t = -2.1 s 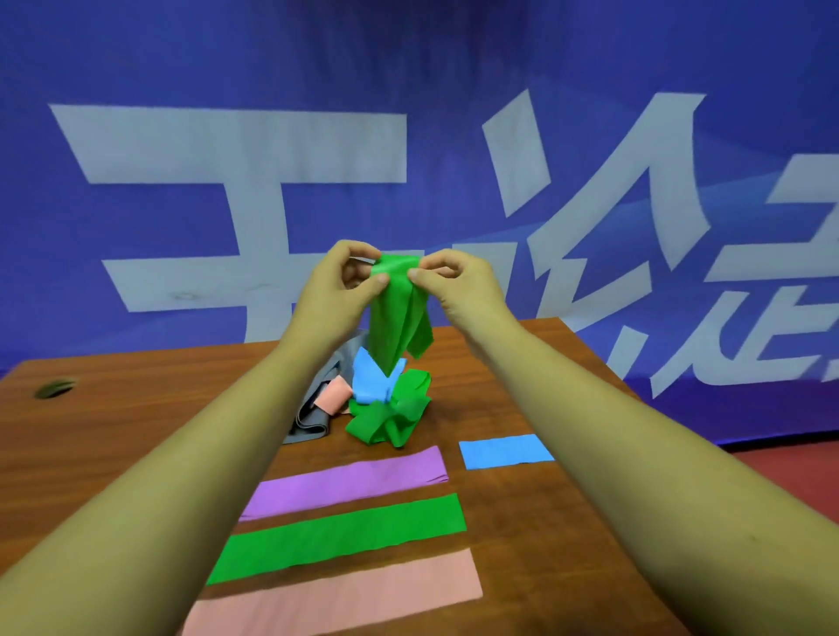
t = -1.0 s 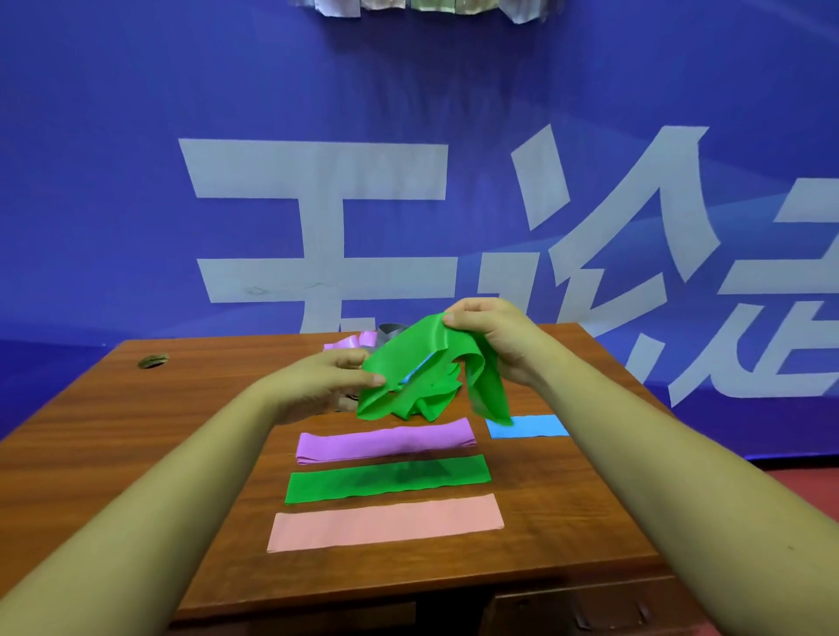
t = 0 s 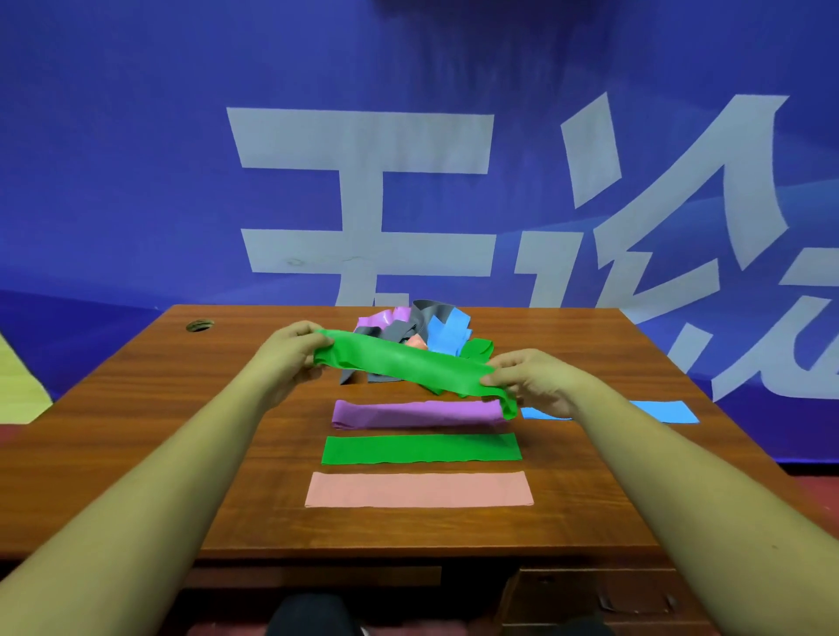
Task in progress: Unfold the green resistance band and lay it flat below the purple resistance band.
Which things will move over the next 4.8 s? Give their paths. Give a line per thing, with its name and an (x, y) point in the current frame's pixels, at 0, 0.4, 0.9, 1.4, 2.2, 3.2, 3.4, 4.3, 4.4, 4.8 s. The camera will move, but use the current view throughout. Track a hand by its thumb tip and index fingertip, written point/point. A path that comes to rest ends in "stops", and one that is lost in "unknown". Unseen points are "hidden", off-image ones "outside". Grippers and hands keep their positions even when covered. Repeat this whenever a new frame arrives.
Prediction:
green resistance band: (413, 365) (424, 415) (419, 442) stops
green resistance band: (472, 354) (472, 354) (472, 354) (472, 354) (472, 354) (445, 314) (429, 307) (411, 315) (419, 327) (421, 329)
left hand: (329, 343)/(328, 342) (327, 415)/(339, 410) (324, 426)/(336, 423) (329, 438)/(317, 425) (398, 380)/(399, 379) (439, 274)/(437, 272) (436, 250)/(433, 250) (406, 253)/(414, 259) (404, 268)/(406, 282) (401, 252)/(406, 268)
right hand: (482, 389)/(481, 386) (512, 412)/(500, 400) (513, 423)/(503, 412) (517, 427)/(512, 415) (466, 382)/(468, 367) (451, 320)/(458, 301) (445, 307)/(449, 289) (425, 316)/(424, 318) (430, 298)/(429, 300) (435, 253)/(432, 256)

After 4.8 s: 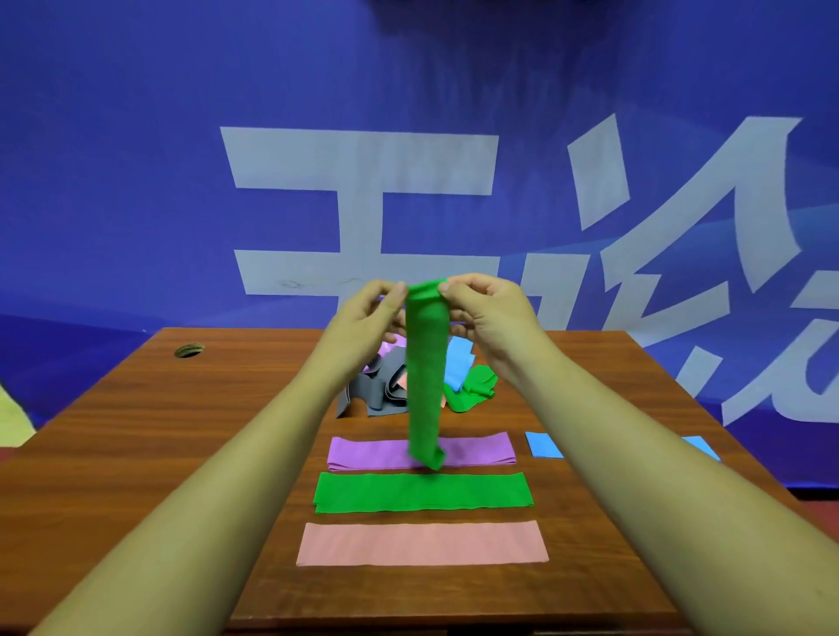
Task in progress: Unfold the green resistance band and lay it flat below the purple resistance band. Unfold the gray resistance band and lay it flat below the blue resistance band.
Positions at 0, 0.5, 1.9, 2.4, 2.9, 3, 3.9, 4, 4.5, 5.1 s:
green resistance band: (426, 374) (438, 380) (434, 401) (422, 480) (422, 490) (422, 490) (413, 491) stops
gray resistance band: (366, 386) (366, 386) (366, 386) (366, 386) (366, 386) (366, 386) (366, 386) (366, 386) (353, 372) (364, 360)
left hand: (404, 287)/(409, 303) (425, 313)/(433, 306) (374, 458)/(375, 456) (321, 479)/(319, 463) (324, 484)/(325, 464) (322, 488)/(325, 471) (364, 402)/(342, 389) (367, 408)/(345, 392) (326, 377)/(328, 377) (333, 304)/(332, 301)
right hand: (441, 288)/(438, 292) (452, 298)/(464, 293) (516, 335)/(515, 335) (530, 458)/(532, 463) (524, 472)/(523, 478) (524, 477)/(521, 485) (418, 401)/(419, 404) (400, 395)/(403, 388) (381, 388)/(380, 382) (403, 336)/(409, 339)

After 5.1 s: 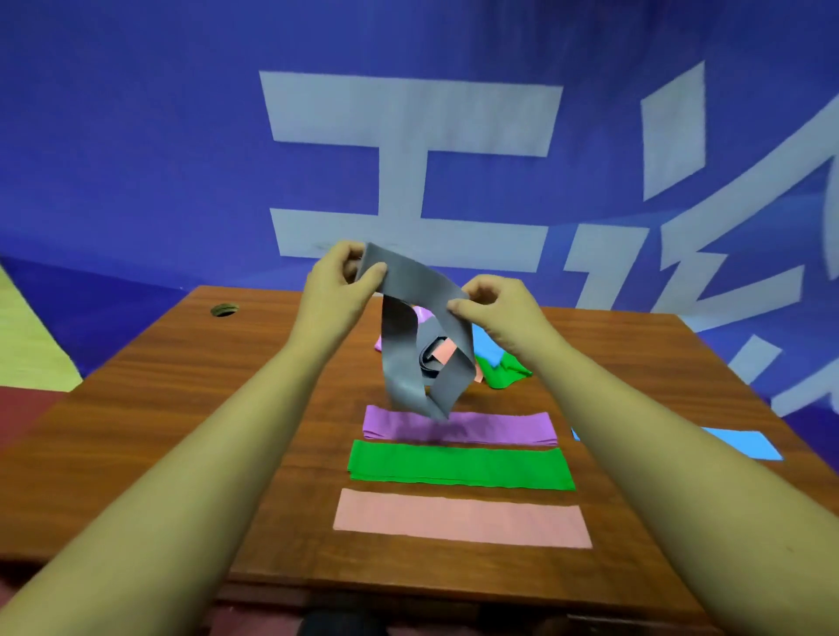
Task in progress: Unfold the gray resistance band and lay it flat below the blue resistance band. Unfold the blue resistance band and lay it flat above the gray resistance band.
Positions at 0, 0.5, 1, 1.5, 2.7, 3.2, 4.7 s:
gray resistance band: (413, 328) (476, 346) (517, 399) (592, 468) (643, 482) stops
blue resistance band: (486, 346) (486, 346) (486, 346) (486, 346) (486, 346) (486, 346) (546, 393)
left hand: (381, 266)/(379, 263) (478, 245)/(487, 245) (456, 306)/(468, 310) (498, 439)/(497, 428) (578, 436)/(572, 433) (490, 359)/(485, 340) (515, 338)/(533, 329)
right hand: (452, 305)/(458, 309) (478, 296)/(469, 275) (563, 465)/(554, 457) (706, 487)/(703, 458) (720, 453)/(716, 441) (541, 370)/(542, 360) (559, 350)/(543, 348)

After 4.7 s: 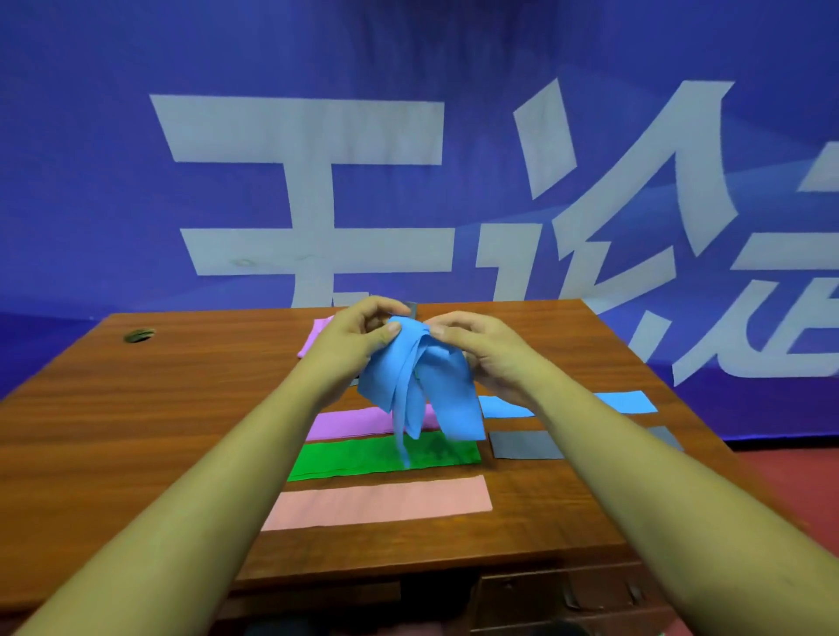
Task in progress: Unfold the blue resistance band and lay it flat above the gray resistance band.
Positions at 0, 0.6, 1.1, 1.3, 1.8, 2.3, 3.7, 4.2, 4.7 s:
blue resistance band: (433, 374) (417, 338) (376, 330) (375, 332) (359, 301) (397, 264) (603, 356) (610, 358) (531, 461)
blue resistance band: (389, 380) (378, 376) (357, 378) stops
left hand: (396, 327)/(409, 316) (366, 315)/(379, 308) (348, 335)/(369, 329) (386, 324)/(383, 312) (407, 287)/(401, 298) (409, 327)/(405, 329) (487, 392)/(489, 388) (492, 404)/(494, 399) (451, 373)/(451, 368)
right hand: (432, 332)/(424, 333) (463, 352)/(461, 359) (438, 318)/(431, 316) (422, 321)/(412, 286) (408, 282)/(414, 281) (442, 220)/(444, 225) (633, 384)/(642, 390) (635, 395)/(645, 392) (563, 372)/(565, 367)

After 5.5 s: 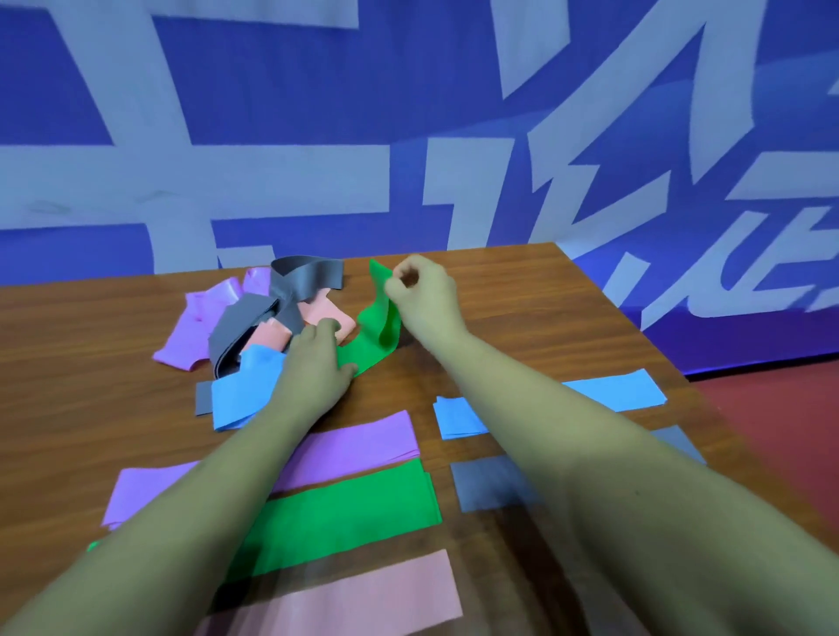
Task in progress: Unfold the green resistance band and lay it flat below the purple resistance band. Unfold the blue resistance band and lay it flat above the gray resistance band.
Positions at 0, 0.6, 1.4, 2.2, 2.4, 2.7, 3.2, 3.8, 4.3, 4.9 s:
green resistance band: (376, 325) (329, 298) outside (254, 584) (233, 549) (212, 601) (234, 592) (220, 590) stops
blue resistance band: (245, 389) (245, 389) (245, 389) (245, 389) (245, 389) (245, 389) (245, 389) (245, 389) (247, 390) (196, 332)
left hand: (351, 367)/(336, 332) (278, 93)/(303, 111) (70, 437)/(127, 404) outside/(179, 632) (72, 610)/(114, 575) (28, 587)/(19, 590) (67, 579)/(66, 582) (104, 498)/(94, 498) (226, 411)/(223, 388) (164, 347)/(135, 343)
right hand: (392, 283)/(394, 286) outside (79, 337)/(153, 329) (455, 269)/(454, 280) (458, 338)/(458, 346) (428, 447)/(428, 456) (421, 471)/(425, 481) (354, 419)/(370, 403) (280, 397)/(271, 359) (254, 322)/(270, 314)

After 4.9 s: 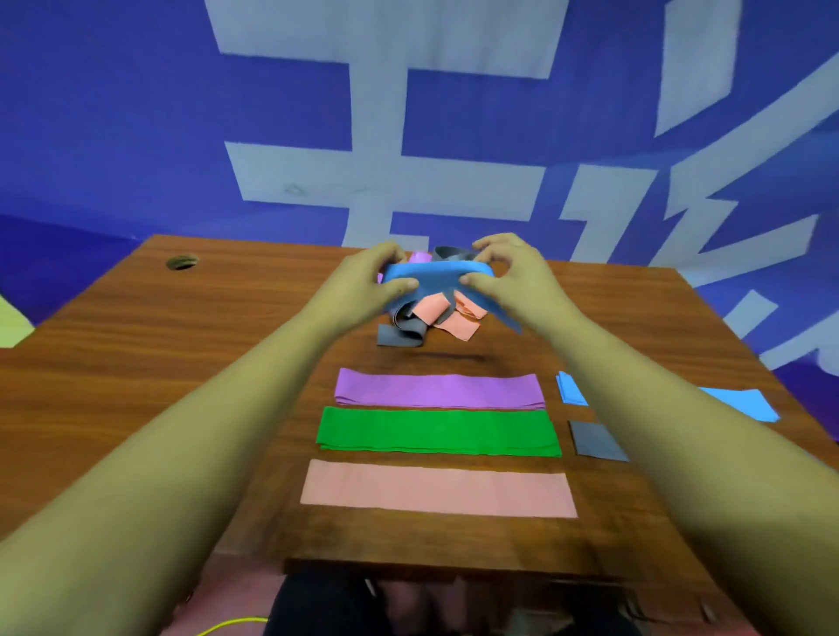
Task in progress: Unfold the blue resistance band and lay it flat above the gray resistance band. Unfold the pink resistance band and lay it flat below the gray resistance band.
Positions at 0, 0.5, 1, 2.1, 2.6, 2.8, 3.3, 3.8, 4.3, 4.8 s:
blue resistance band: (442, 275) (489, 385) (502, 406) (693, 396) (690, 398) (687, 397) (672, 383) stops
pink resistance band: (433, 309) (433, 309) (433, 309) (433, 309) (433, 309) (433, 309) (433, 309) (433, 309) (448, 316) (448, 320)
left hand: (413, 284)/(399, 277) (403, 329)/(393, 336) (381, 360)/(386, 358) (567, 364)/(570, 354) (571, 378)/(577, 368) (572, 378)/(574, 372) (522, 344)/(520, 336) (431, 322)/(429, 306) (426, 320)/(425, 309) (433, 328)/(446, 312)
right hand: (464, 279)/(474, 275) (535, 388)/(543, 380) (610, 399)/(595, 390) (778, 388)/(781, 391) (771, 397)/(774, 396) (763, 392)/(766, 388) (650, 359)/(654, 351) (468, 324)/(481, 320) (479, 327)/(477, 325) (464, 327)/(470, 334)

